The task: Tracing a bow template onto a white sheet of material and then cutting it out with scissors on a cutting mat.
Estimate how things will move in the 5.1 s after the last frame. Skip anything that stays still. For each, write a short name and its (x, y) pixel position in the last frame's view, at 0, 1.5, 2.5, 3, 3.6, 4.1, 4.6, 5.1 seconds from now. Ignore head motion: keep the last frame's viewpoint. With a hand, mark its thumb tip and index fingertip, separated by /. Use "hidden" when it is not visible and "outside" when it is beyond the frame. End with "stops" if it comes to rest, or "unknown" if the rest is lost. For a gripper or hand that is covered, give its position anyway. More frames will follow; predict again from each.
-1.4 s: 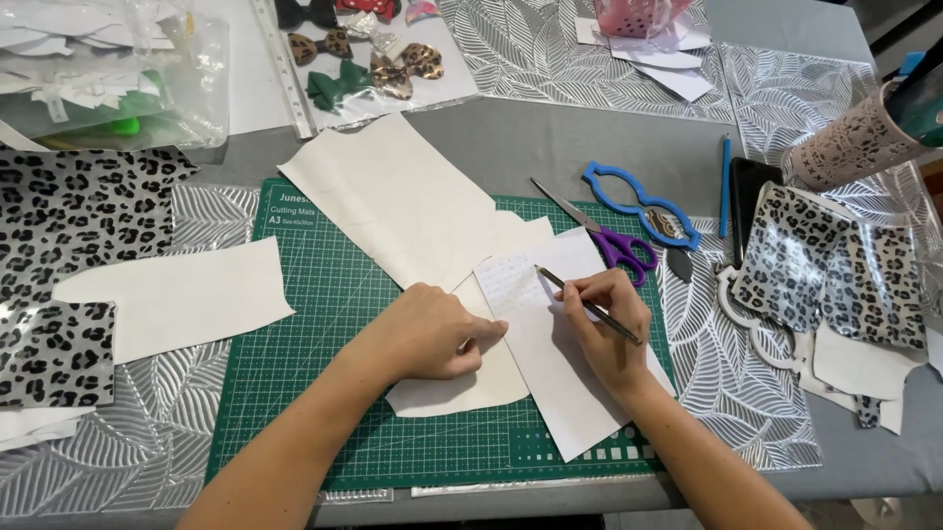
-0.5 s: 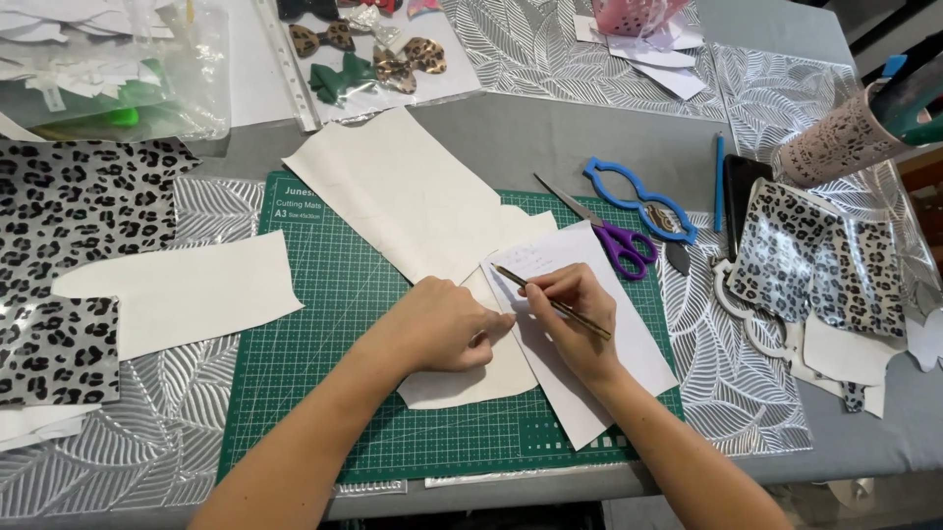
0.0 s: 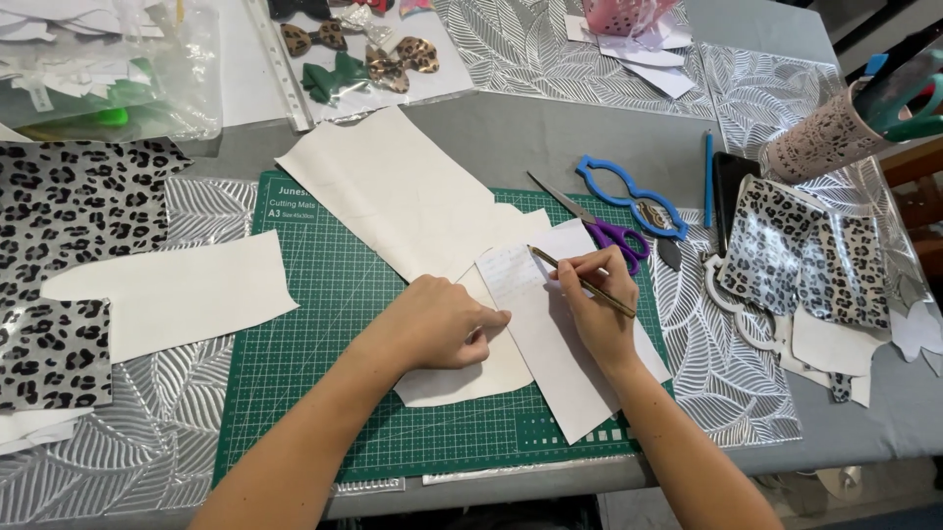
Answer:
dark pen: (582, 281) (648, 325) (702, 246) (718, 118) (659, 152) stops
white note paper with writing: (567, 331) (580, 325) (613, 206) (647, 144) (659, 149) stops
long white sheet of material: (387, 193) (387, 193) (387, 193) (387, 193) (387, 193) (413, 206) (425, 207) (475, 304)
left hand: (478, 340)/(504, 324) (505, 326)/(507, 264) (456, 222)/(476, 201) (409, 214)/(375, 141) (380, 189)/(328, 124) (380, 185)/(317, 117) (382, 186)/(368, 160) (455, 336)/(444, 322)
right hand: (562, 263)/(576, 274) (609, 339)/(631, 300) (653, 219)/(693, 178) (682, 110)/(688, 126) (541, 279)/(541, 233) (622, 242)/(607, 219) (625, 263)/(610, 221) (595, 271)/(606, 224)

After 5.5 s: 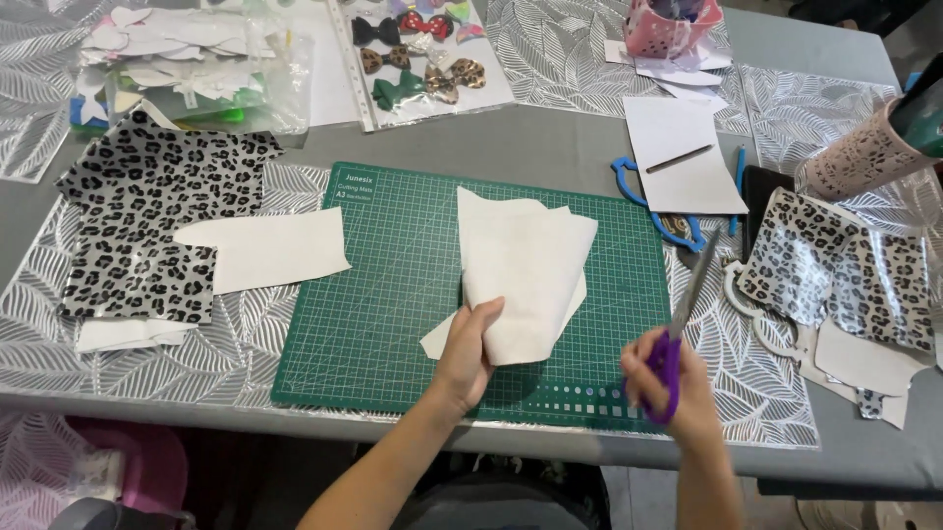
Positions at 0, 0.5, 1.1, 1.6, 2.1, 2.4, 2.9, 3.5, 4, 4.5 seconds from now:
long white sheet of material: (526, 283) (531, 302) (533, 282) (544, 281) (538, 279) (539, 277) (538, 282) (551, 281) (548, 292) (545, 297)
purple-handled scissors: (672, 339) (633, 355) (612, 452) (573, 403) (560, 393) (561, 392) (564, 397) (569, 406) (592, 403) (591, 401)
left hand: (499, 300)/(500, 289) (523, 326)/(510, 294) (543, 348)/(530, 312) (552, 363)/(533, 317) (545, 366)/(527, 326) (546, 368)/(519, 295) (546, 369)/(525, 316) (544, 334)/(531, 307) (547, 360)/(528, 346) (559, 362)/(538, 340)
right hand: (621, 365)/(634, 367) (577, 357)/(606, 371) (612, 504)/(606, 519) (555, 455)/(551, 452) (544, 451)/(540, 446) (542, 451)/(544, 450) (544, 452)/(544, 453) (548, 459)/(554, 465) (571, 456)/(559, 461) (564, 455)/(553, 455)

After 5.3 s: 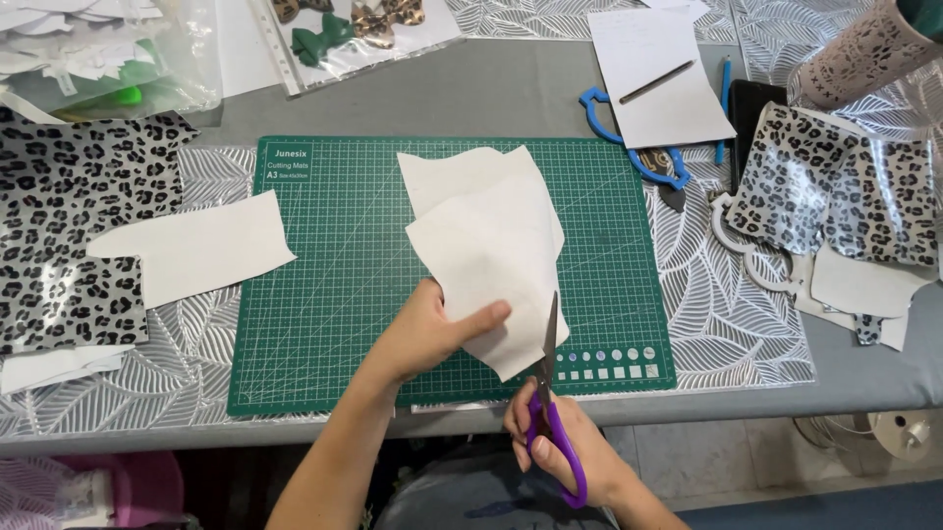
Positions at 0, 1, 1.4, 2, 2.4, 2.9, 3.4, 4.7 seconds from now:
long white sheet of material: (489, 272) (476, 287) (474, 293) (471, 292) (470, 291) (476, 295) (472, 299) (480, 305)
purple-handled scissors: (542, 395) (544, 393) (545, 395) (546, 401) (548, 404) (549, 402) (549, 405) (550, 413)
left hand: (509, 308)/(503, 294) (521, 339)/(496, 294) (518, 342)/(483, 280) (516, 344)/(491, 292) (513, 344)/(496, 304) (517, 352)/(498, 321) (514, 357)/(501, 331) (510, 365)/(502, 338)
right hand: (533, 437)/(526, 432) (531, 438)/(522, 432) (532, 440)/(525, 435) (531, 444)/(534, 447) (535, 450)/(539, 452) (539, 452)/(535, 440) (539, 456)/(542, 455) (547, 471)/(557, 463)

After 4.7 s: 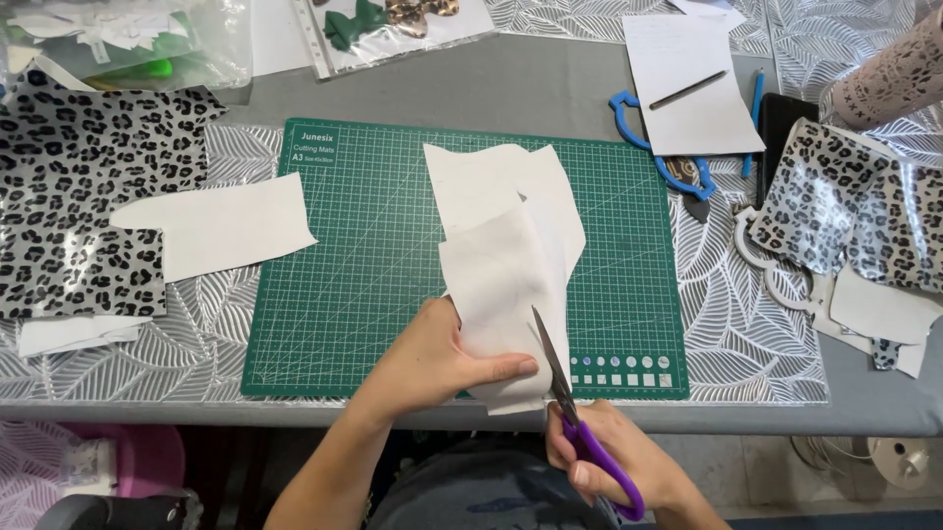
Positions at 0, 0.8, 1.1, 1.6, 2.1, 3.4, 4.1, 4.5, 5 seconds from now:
long white sheet of material: (505, 302) (517, 306) (518, 306) (511, 288) (510, 298) (499, 299) (505, 308) (518, 307) (518, 316)
purple-handled scissors: (570, 415) (577, 410) (580, 408) (560, 410) (548, 391) (551, 393) (563, 410) (559, 408) (567, 415)
left hand: (533, 364)/(524, 337) (538, 363)/(535, 312) (539, 354)/(537, 316) (511, 331)/(504, 257) (513, 345)/(506, 293) (498, 353)/(506, 255) (503, 367)/(525, 271) (513, 375)/(539, 276) (507, 388)/(540, 289)
right hand: (568, 473)/(573, 465) (582, 466)/(582, 455) (585, 465)/(583, 454) (569, 470)/(552, 459) (554, 453)/(548, 442) (556, 460)/(555, 439) (576, 474)/(577, 452) (577, 477)/(570, 447) (579, 485)/(582, 455)

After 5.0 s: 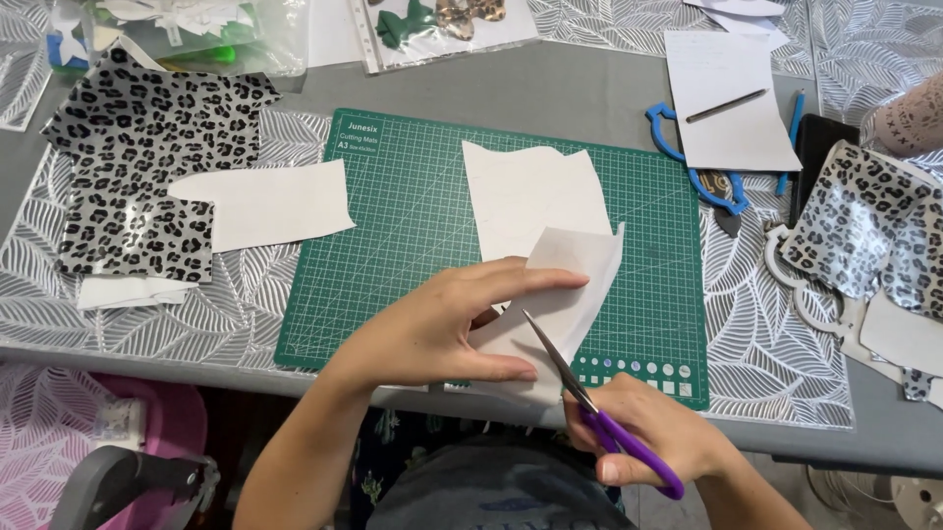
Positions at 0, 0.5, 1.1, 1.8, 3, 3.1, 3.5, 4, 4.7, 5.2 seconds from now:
long white sheet of material: (553, 306) (562, 311) (569, 314) (569, 314) (546, 345) (546, 345) (548, 344) (556, 332) (563, 332) (573, 341)
purple-handled scissors: (591, 409) (591, 409) (592, 410) (591, 408) (574, 418) stops
left hand: (537, 375)/(576, 282) (544, 379)/(591, 286) (546, 385)/(596, 294) (551, 370)/(592, 294) (548, 377)/(563, 292) (548, 377)/(564, 292) (548, 378)/(563, 293) (542, 364)/(551, 283) (534, 356)/(515, 289) (540, 365)/(519, 300)
right hand: (601, 474)/(602, 451) (607, 475)/(595, 448) (603, 475)/(599, 449) (594, 469)/(601, 451) (552, 475)/(557, 472) (552, 474)/(559, 472) (549, 473)/(563, 470) (548, 465)/(551, 461) (546, 459)/(533, 464) (546, 457)/(518, 463)

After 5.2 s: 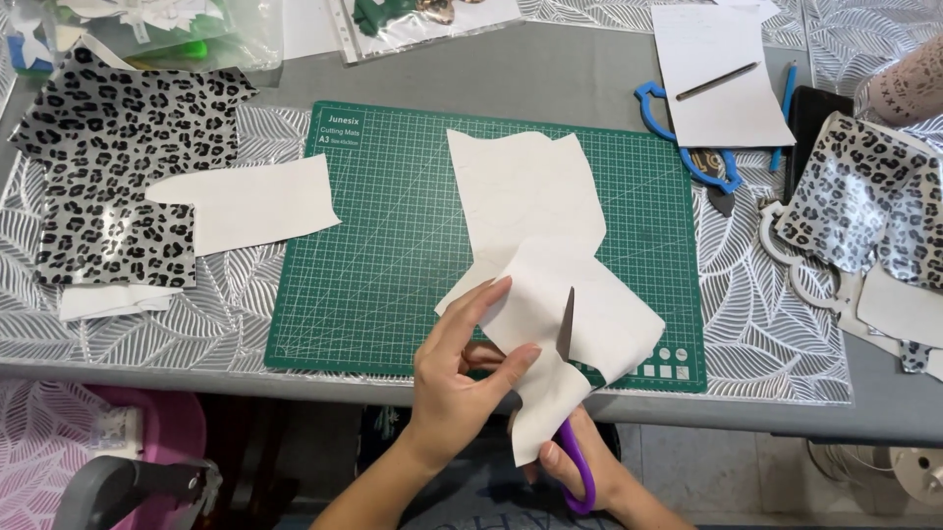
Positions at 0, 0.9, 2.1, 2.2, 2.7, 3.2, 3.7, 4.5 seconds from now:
long white sheet of material: (563, 327) (560, 323) (554, 321) (554, 321) (553, 320) (551, 318) (546, 319) (535, 313)
purple-handled scissors: (564, 405) (561, 404) (563, 398) (560, 397) (556, 388) (555, 385) (550, 390) (531, 373)
left hand: (531, 353)/(506, 288) (528, 348)/(500, 287) (527, 343)/(502, 287) (523, 345)/(470, 269) (528, 325)/(519, 341) (525, 324)/(507, 347) (510, 305)/(474, 353) (517, 303)/(461, 343)
right hand: (540, 446)/(514, 452) (535, 447)/(514, 406) (540, 443)/(542, 471) (540, 444)/(542, 470) (535, 435)/(535, 455) (541, 433)/(548, 452) (543, 447)/(538, 462) (520, 425)/(508, 423)

